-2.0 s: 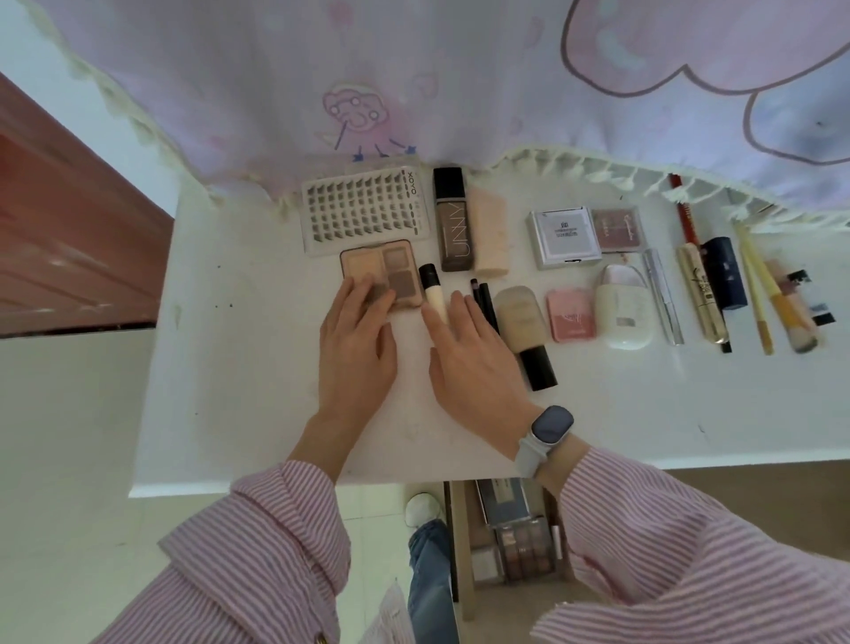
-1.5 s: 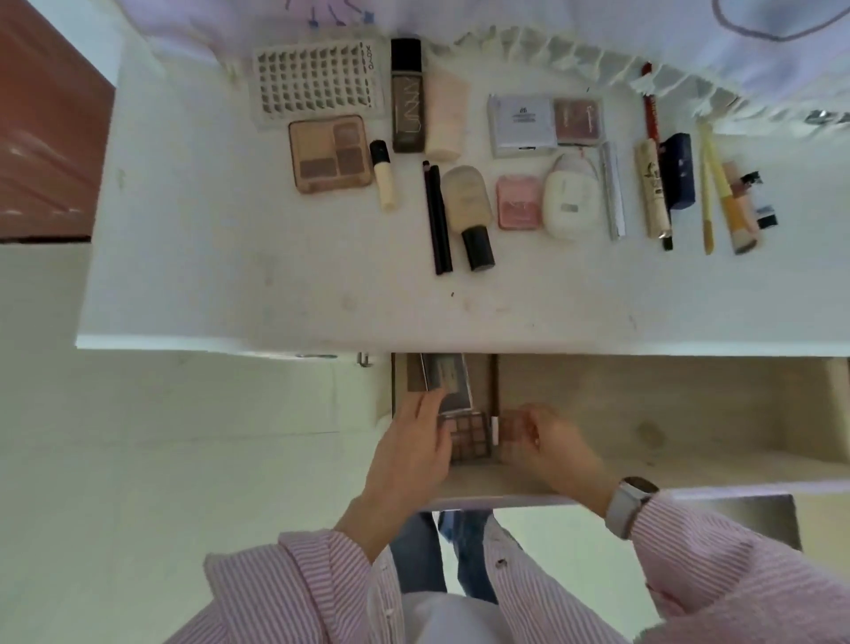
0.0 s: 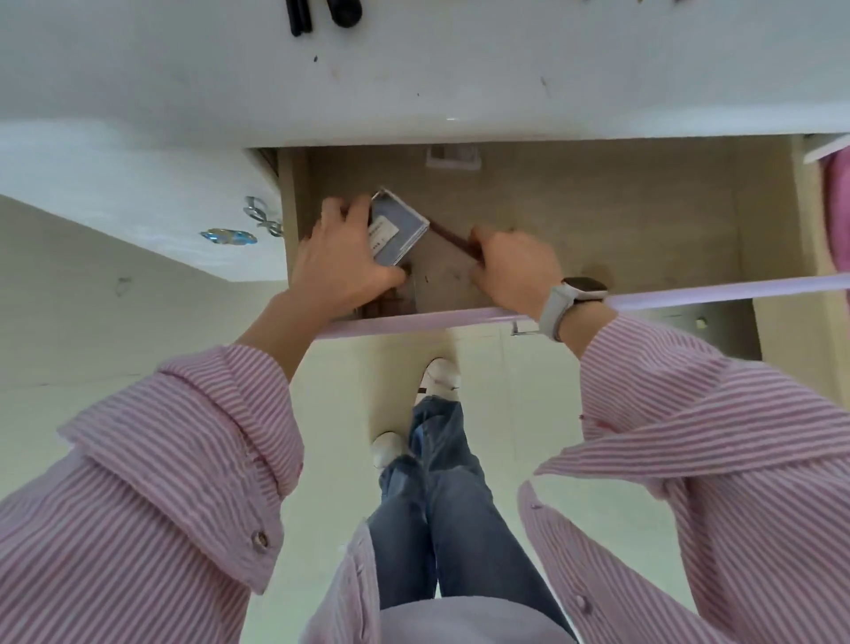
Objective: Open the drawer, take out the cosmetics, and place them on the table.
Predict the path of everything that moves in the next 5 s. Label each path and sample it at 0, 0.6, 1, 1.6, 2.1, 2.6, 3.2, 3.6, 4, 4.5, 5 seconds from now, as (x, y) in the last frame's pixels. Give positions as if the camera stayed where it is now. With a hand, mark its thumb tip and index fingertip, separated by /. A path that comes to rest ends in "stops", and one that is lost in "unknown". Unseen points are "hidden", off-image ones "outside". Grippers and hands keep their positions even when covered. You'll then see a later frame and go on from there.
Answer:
dark blue-grey case with white label: (388, 228) (150, 84) (146, 23) (141, 4) stops
brown lip pencil with silver end: (452, 238) (267, 65) (208, 27) outside stops
pink lip gloss tube: hidden hidden (248, 36) (235, 13) stops
nine-pan brown eyeshadow palette: (389, 300) (389, 300) (389, 300) (389, 300) (387, 291) (404, 277) (394, 226) (219, 34) (325, 26) (458, 40) (463, 38)
small white square case: (342, 309) (342, 309) (342, 309) (342, 309) hidden hidden (330, 237) (62, 71) (180, 53) (398, 47) (393, 50)
left hand: (401, 269)/(370, 196) (185, 121)/(113, 47) (144, 38)/(144, 22) (205, 70)/(179, 22) (326, 275)/(337, 255) (348, 297)/(351, 305) (309, 228)/(318, 208) (27, 52)/(9, 20) (146, 45)/outside (390, 40)/outside (348, 239)/(306, 176)
right hand: (475, 259)/(475, 242) (288, 81)/(299, 76) (210, 28)/outside (229, 11)/outside (399, 275)/(393, 265) (413, 276)/(418, 276) (405, 222)/(402, 212) (234, 28)/outside (349, 20)/outside (484, 79)/(507, 42) (449, 248)/(438, 213)

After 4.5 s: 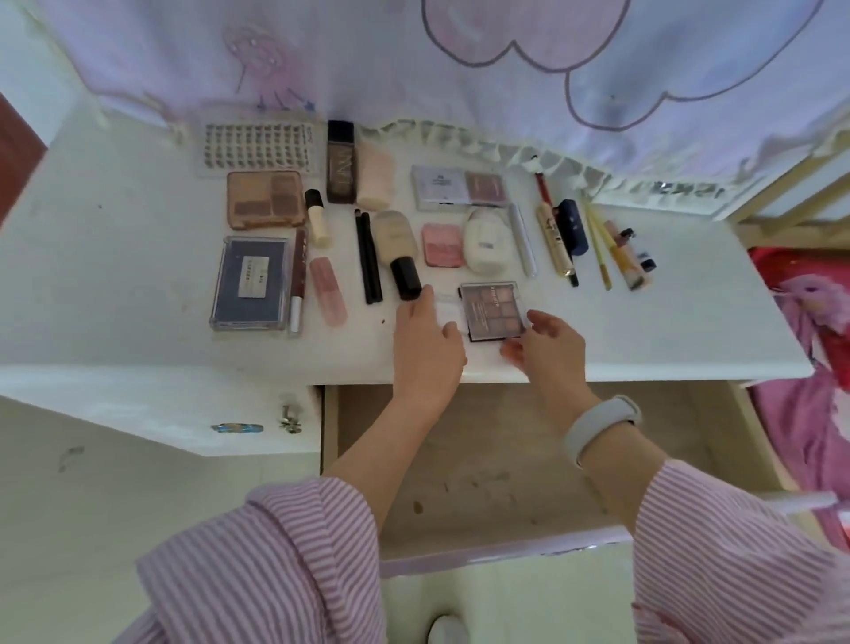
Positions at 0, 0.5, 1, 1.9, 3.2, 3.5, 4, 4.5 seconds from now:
clear pastel eyeshadow palette: (471, 377) (471, 377) (471, 377) (544, 458) (623, 327) stops
wooden drawer with lilac front: (538, 471) (538, 471) (538, 471) (538, 471) (584, 455) (584, 421) stops
left hand: (447, 315)/(427, 272) (393, 460)/(361, 403) (394, 474)/(343, 423) (428, 442)/(420, 397) (503, 537)/(481, 526) (481, 458)/(468, 376) (477, 452)/(456, 374) (476, 447)/(465, 371)
right hand: (513, 339)/(525, 312) (476, 460)/(462, 423) (465, 434)/(464, 386) (527, 482)/(502, 408) (655, 514)/(651, 501) (625, 443)/(641, 376) (635, 442)/(639, 383) (654, 440)/(668, 425)

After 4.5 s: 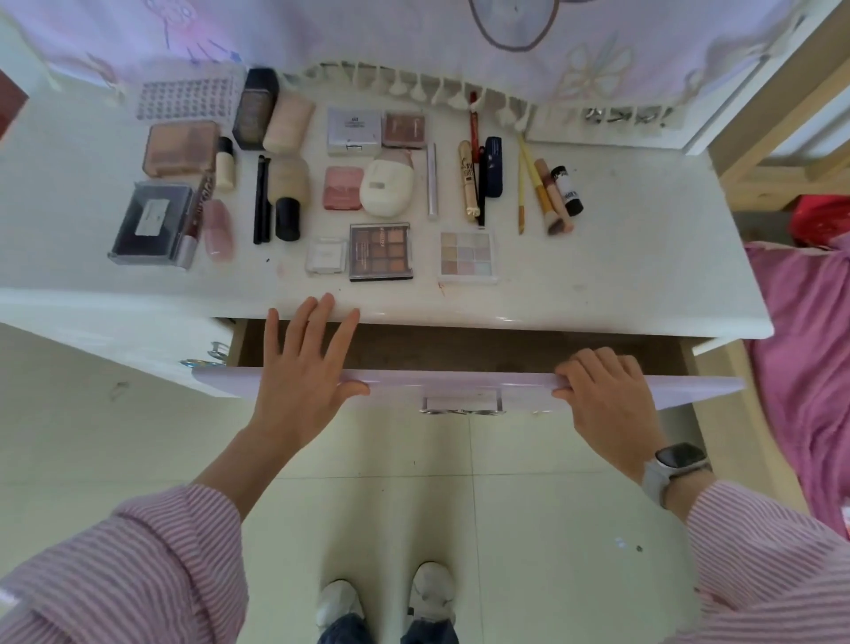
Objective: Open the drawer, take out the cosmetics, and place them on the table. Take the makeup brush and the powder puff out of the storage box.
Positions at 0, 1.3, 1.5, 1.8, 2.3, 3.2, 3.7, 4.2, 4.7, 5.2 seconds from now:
wooden drawer with lilac front: (465, 361) (204, 497) hidden hidden hidden hidden hidden hidden hidden hidden
right hand: (562, 393)/(572, 377) outside unknown

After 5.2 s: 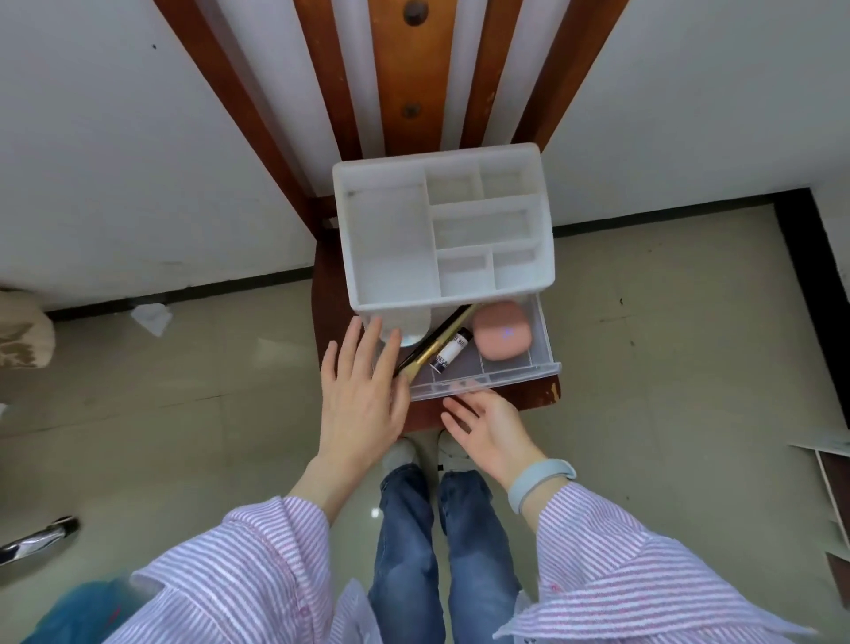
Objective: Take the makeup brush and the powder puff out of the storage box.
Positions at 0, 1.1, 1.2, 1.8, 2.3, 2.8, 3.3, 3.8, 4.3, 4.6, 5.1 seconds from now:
yellow makeup brush: (436, 343) (427, 369) (432, 381) (422, 351) (378, 350) (344, 400) (297, 430) (298, 442) (313, 424) (310, 435) (309, 436)
black eyebrow pencil: (430, 340) (419, 366) (424, 378) (416, 359) (376, 336) (353, 402) (311, 435) (307, 450) (317, 420) (310, 428) (312, 433)
small white bottle with black ends: (450, 351) (441, 372) (448, 374) (445, 360) (415, 366) (396, 358) (308, 403) (308, 411) (326, 394) (320, 402) (320, 405)
round powder jar with silver lid: (405, 324) (405, 324) (405, 324) (405, 324) (405, 324) (405, 324) (405, 324) (405, 363) (372, 389) (368, 395) (367, 397)
pink rounded powder puff case: (502, 331) (502, 331) (502, 331) (502, 331) (502, 331) (502, 331) (502, 331) (502, 331) (502, 331) (497, 350) (488, 380)
left hand: (400, 373)/(393, 335) (390, 415)/(406, 407) (391, 415)/(406, 406) (394, 396)/(380, 389) (379, 336)/(400, 338) (379, 352)/(376, 363) (308, 383)/(322, 374) (328, 405)/(317, 401) (357, 377)/(353, 402) (350, 385)/(346, 404) (349, 386)/(346, 404)
right hand: (461, 397)/(457, 383) (457, 353)/(444, 340) (464, 361)/(461, 359) (472, 362)/(449, 342) (399, 380)/(406, 383) (385, 377)/(392, 375) (396, 372)/(438, 326) (388, 396)/(423, 338) (373, 418)/(388, 341) (498, 367)/(485, 342) (498, 370)/(484, 342)

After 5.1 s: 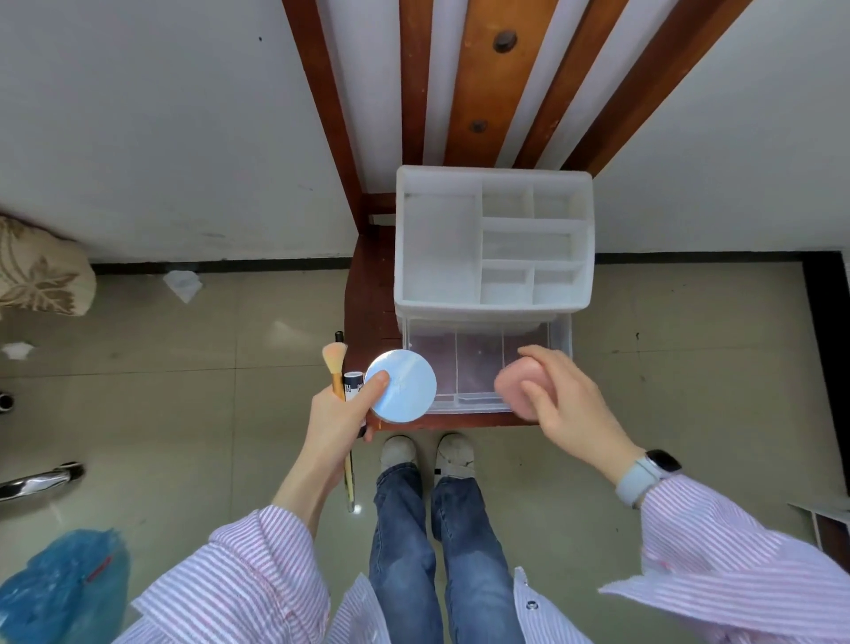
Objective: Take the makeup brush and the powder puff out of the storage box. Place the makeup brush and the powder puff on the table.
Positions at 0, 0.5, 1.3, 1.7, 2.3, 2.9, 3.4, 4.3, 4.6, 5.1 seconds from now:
clear plastic organizer drawer: (486, 364) (494, 359) (478, 330) (478, 330) hidden hidden hidden hidden hidden hidden
yellow makeup brush: (341, 414) (329, 435) (292, 466) outside hidden hidden hidden hidden hidden hidden
black eyebrow pencil: (344, 412) (340, 436) (274, 499) outside hidden hidden hidden hidden hidden hidden
small white bottle with black ends: (353, 388) (341, 409) (297, 430) outside hidden hidden hidden hidden hidden hidden
round powder jar with silver lid: (400, 386) (387, 404) (347, 413) (234, 590) hidden hidden hidden hidden hidden hidden
pink rounded powder puff case: (523, 386) (487, 446) (445, 398) (326, 511) hidden hidden hidden hidden hidden hidden
left hand: (384, 374)/(377, 391) (370, 394)/(367, 404) (327, 407)/(324, 415) (202, 601)/(218, 604) unknown
right hand: (526, 380)/(516, 352) (494, 403)/(497, 396) (441, 353)/(436, 356) (306, 493)/(297, 495) unknown

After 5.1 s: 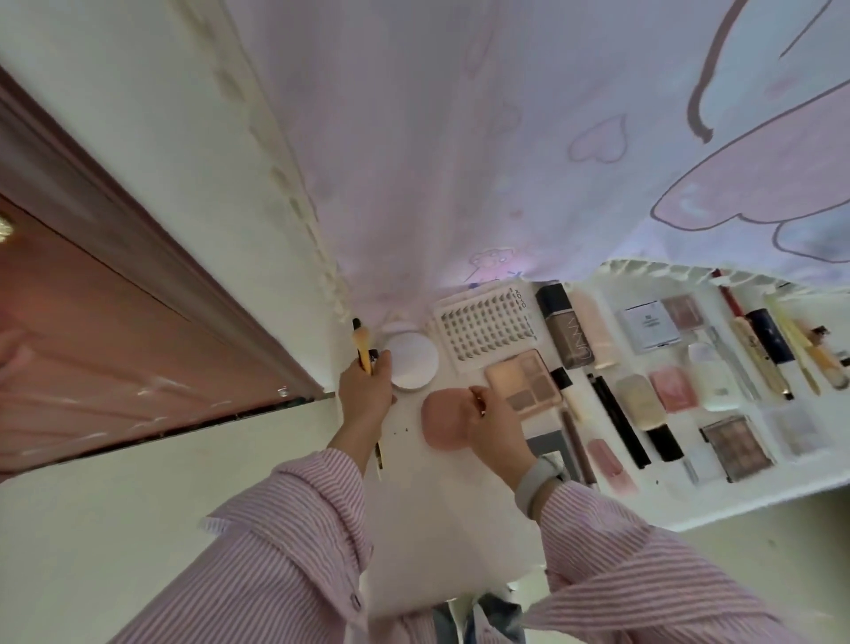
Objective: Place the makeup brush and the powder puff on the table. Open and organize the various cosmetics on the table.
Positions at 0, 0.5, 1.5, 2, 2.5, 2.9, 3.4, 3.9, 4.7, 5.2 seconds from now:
yellow makeup brush: (368, 372) (363, 412) (466, 469) (444, 476) stops
black eyebrow pencil: (369, 396) (363, 428) (465, 461) (449, 460) (434, 472) stops
small white bottle with black ends: (376, 360) (381, 396) (470, 444) (462, 438) (462, 438) (460, 438) (539, 445) (549, 469) (488, 518) (435, 521)
pink rounded powder puff case: (452, 418) (433, 404) stops
left hand: (385, 349)/(385, 365) (387, 392)/(393, 391) (471, 485)/(454, 433) (410, 471)/(396, 440) (417, 500)/(424, 463) (419, 503)/(423, 463) (446, 462)/(435, 435) (502, 493)/(496, 460) (472, 512)/(475, 499) (442, 523)/(430, 513)
right hand: (471, 399)/(471, 386) (480, 417)/(470, 402) (500, 499)/(493, 468) (480, 480)/(480, 466) (473, 458)/(485, 438) (473, 434)/(468, 416) (516, 447)/(513, 441) (543, 449)/(542, 467) (512, 499)/(520, 526) (440, 467)/(454, 497)

